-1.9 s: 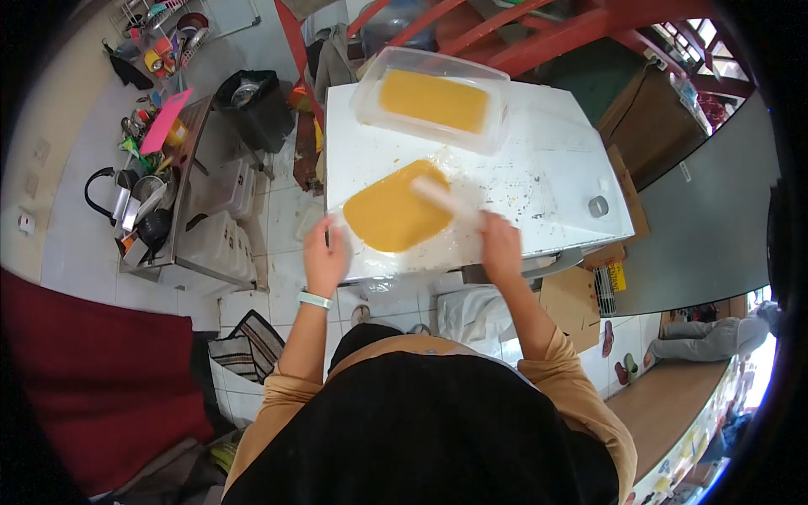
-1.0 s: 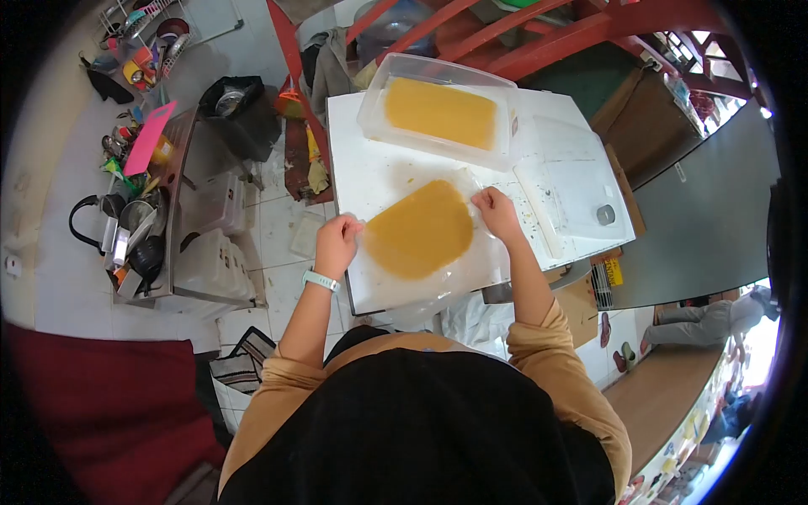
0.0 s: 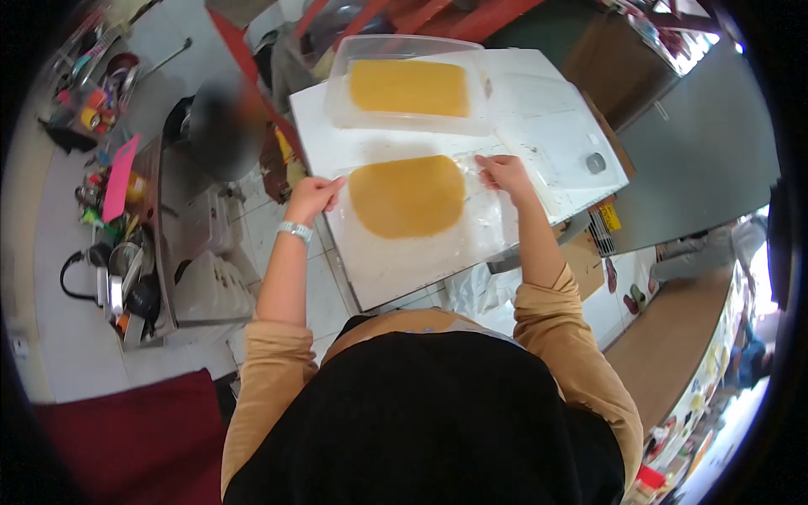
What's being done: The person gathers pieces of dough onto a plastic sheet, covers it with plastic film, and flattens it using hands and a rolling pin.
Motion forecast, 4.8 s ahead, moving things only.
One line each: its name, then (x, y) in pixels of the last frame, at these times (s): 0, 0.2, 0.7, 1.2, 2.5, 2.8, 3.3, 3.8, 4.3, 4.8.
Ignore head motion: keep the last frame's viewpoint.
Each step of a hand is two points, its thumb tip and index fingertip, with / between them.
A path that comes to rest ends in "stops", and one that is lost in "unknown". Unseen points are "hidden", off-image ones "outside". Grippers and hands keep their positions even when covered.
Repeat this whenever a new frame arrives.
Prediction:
white rolling pin: (527, 171) (527, 171) (527, 171) (527, 171) (527, 171) (527, 171) (527, 171) (527, 171) (451, 169) (405, 175)
left hand: (343, 188)/(339, 192) (341, 173)/(339, 182) (341, 168)/(344, 173) (335, 163)/(339, 168) (349, 237)/(330, 207) (382, 221)/(382, 187) (385, 224)/(379, 193) (383, 181)/(370, 157) (350, 162)/(332, 138) (435, 279)/(445, 241)
right hand: (477, 159)/(482, 171) (473, 153)/(474, 162) (476, 157)/(468, 162) (475, 151)/(469, 155) (480, 196)/(491, 197) (480, 197)/(491, 189) (394, 187)/(393, 162) (457, 170)/(465, 153) (466, 183)/(458, 162) (415, 190)/(396, 172)

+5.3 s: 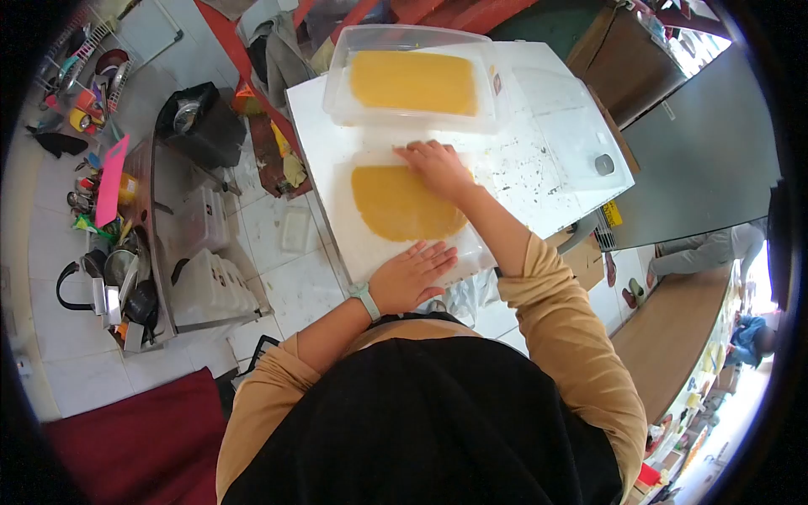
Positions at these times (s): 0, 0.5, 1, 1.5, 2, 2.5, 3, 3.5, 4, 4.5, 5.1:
white rolling pin: (417, 159) (422, 159) (414, 165) (426, 188) (424, 209) (429, 224) (422, 248) (419, 208) (416, 186) (466, 201) (430, 208)
left hand: (442, 293)/(455, 259) (425, 234)/(430, 223) (386, 156)/(383, 135) (387, 178)/(380, 163) (397, 194)/(386, 160) (401, 199)/(385, 162) (394, 247)/(384, 212) (376, 188)/(371, 165) (386, 193)/(374, 162) (387, 194)/(372, 161) (367, 205)/(388, 197)
right hand: (419, 169)/(399, 151) (421, 167)/(403, 152) (449, 148)/(448, 133) (458, 171)/(453, 156) (454, 198)/(450, 167) (455, 202)/(453, 169) (450, 252)/(445, 221) (423, 231)/(425, 194) (408, 200)/(423, 160) (456, 200)/(484, 176) (413, 205)/(431, 173)

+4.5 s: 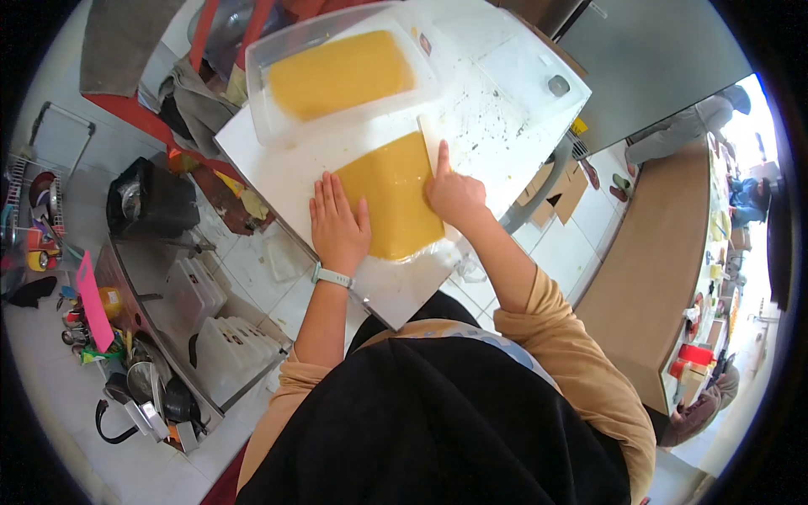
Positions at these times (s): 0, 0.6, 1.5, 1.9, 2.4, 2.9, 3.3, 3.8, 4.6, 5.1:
white rolling pin: (442, 177) (410, 206) (418, 182) (429, 176) (398, 198) (412, 195) (422, 209) (443, 236) (421, 187) (481, 147)
left hand: (361, 203)/(332, 176) (346, 223)/(364, 206) (329, 229)/(361, 212) (327, 227)/(358, 209) (355, 180)/(373, 153) (367, 193)/(382, 156) (368, 194)/(382, 156) (367, 195)/(382, 156) (345, 263)/(373, 254) (358, 248)/(381, 240)
right hand: (431, 180)/(448, 144) (391, 203)/(396, 164) (405, 176)/(407, 141) (418, 170)/(415, 133) (390, 180)/(411, 147) (416, 163)/(449, 141) (433, 171)/(470, 163) (455, 204)/(495, 201) (399, 176)/(398, 151) (469, 133)/(475, 112)

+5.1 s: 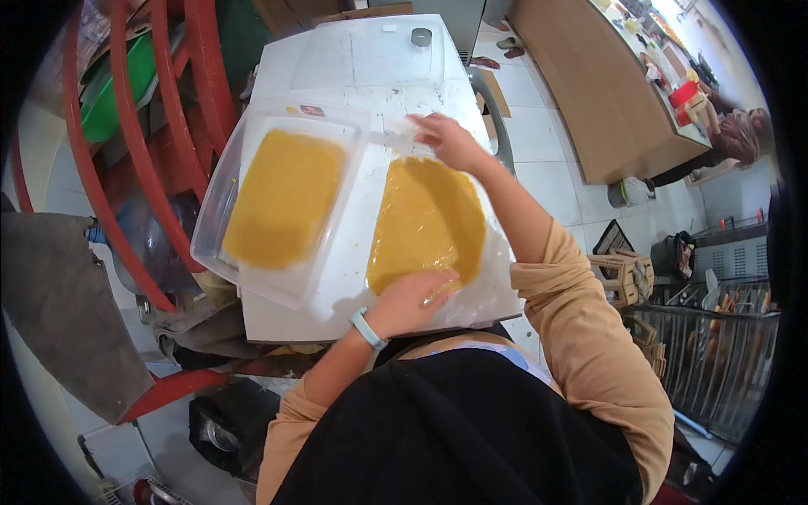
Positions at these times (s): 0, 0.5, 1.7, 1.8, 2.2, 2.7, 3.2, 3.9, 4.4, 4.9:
white rolling pin: (436, 141) (455, 146) (459, 123) (459, 123) (459, 123) (459, 123) (459, 123) (455, 122) (430, 163) (440, 187)
clear plastic film: (436, 231) (436, 231) (413, 223) (406, 227) (407, 224) (410, 221) (421, 221) (426, 234) stops
left hand: (449, 297)/(453, 275) (437, 196)/(408, 166) (412, 187)/(425, 192) (406, 181)/(417, 179) (407, 169)/(419, 176) (413, 169)/(418, 154) (426, 164)/(436, 163) (444, 181)/(422, 156) (523, 230)/(507, 196) (527, 239)/(524, 215)
right hand: (422, 142)/(409, 123) (433, 147)/(420, 129) (451, 167)/(433, 164) (447, 165)/(436, 166) (431, 158)/(416, 158) (421, 159)/(401, 156) (438, 160)/(420, 159) (462, 133)/(454, 118) (448, 154)/(423, 156) (456, 178)/(431, 177)

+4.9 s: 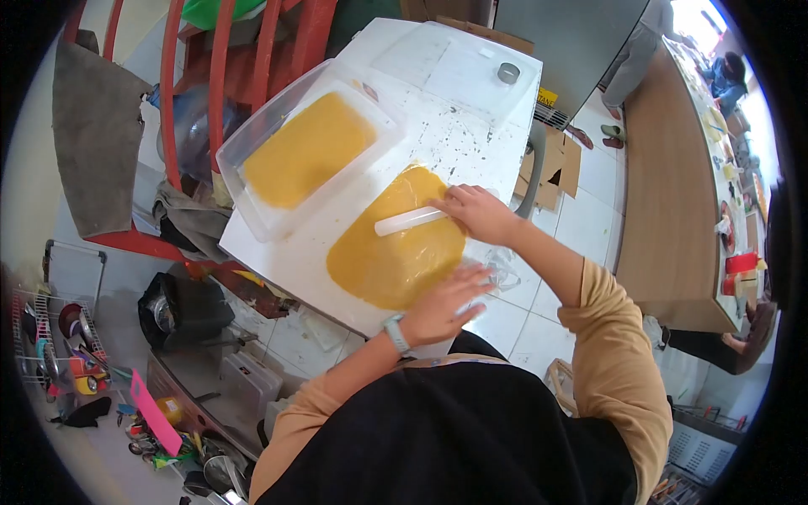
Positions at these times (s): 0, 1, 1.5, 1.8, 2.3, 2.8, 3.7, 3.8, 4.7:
white rolling pin: (433, 212) (446, 231) (462, 256) (455, 234) (415, 229) (379, 254) (362, 236) (362, 242) (367, 265)
left hand: (478, 303)/(489, 279) (428, 212)/(432, 185) (425, 199)/(418, 170) (405, 170)/(415, 169) (416, 183)/(407, 176) (412, 197)/(421, 178) (347, 207)/(352, 185) (337, 223)/(339, 197) (331, 259)/(308, 238)
right hand: (454, 212)/(430, 199) (457, 238)/(432, 234) (475, 263)/(446, 258) (462, 249)/(446, 224) (395, 223)/(399, 194) (362, 252)/(360, 223) (342, 253)/(334, 242) (341, 258)/(333, 248) (385, 233)/(368, 209)

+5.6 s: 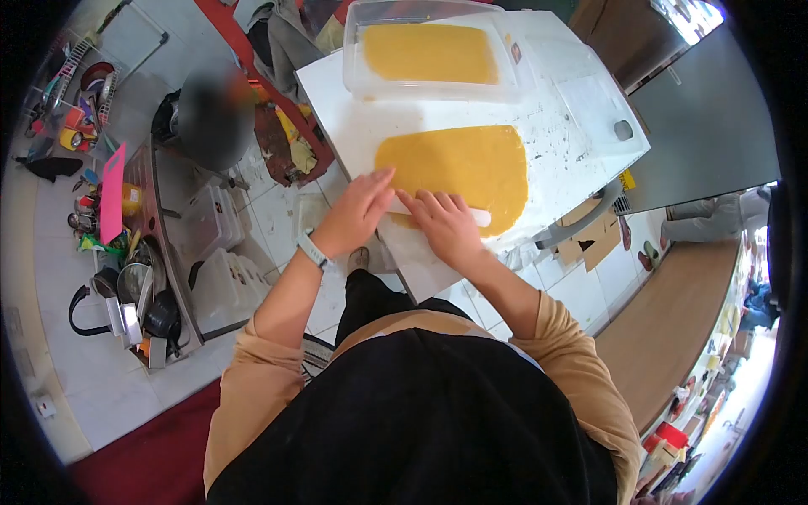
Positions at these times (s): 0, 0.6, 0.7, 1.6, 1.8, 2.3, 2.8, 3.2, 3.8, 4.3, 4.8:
white rolling pin: (428, 210) (437, 157) (439, 167) (447, 237) (450, 244) (401, 206) (444, 188) (501, 175) (476, 201) (517, 219) (513, 161)
left hand: (388, 196)/(388, 170) (395, 138)/(408, 141) (402, 149)/(413, 148) (417, 189)/(413, 140) (420, 194)/(409, 138) (380, 179)/(369, 149) (388, 178)/(368, 147) (387, 177)/(368, 148) (434, 176)/(419, 140) (433, 169)/(410, 133) (378, 157)/(367, 130)
right hand: (421, 223)/(409, 197) (425, 165)/(404, 145) (427, 175)/(406, 157) (438, 246)/(421, 231) (447, 249)/(430, 232) (384, 187)/(398, 151) (443, 183)/(440, 138) (492, 161)/(503, 124) (471, 191)/(489, 148) (520, 201)/(548, 178) (496, 148)/(501, 128)

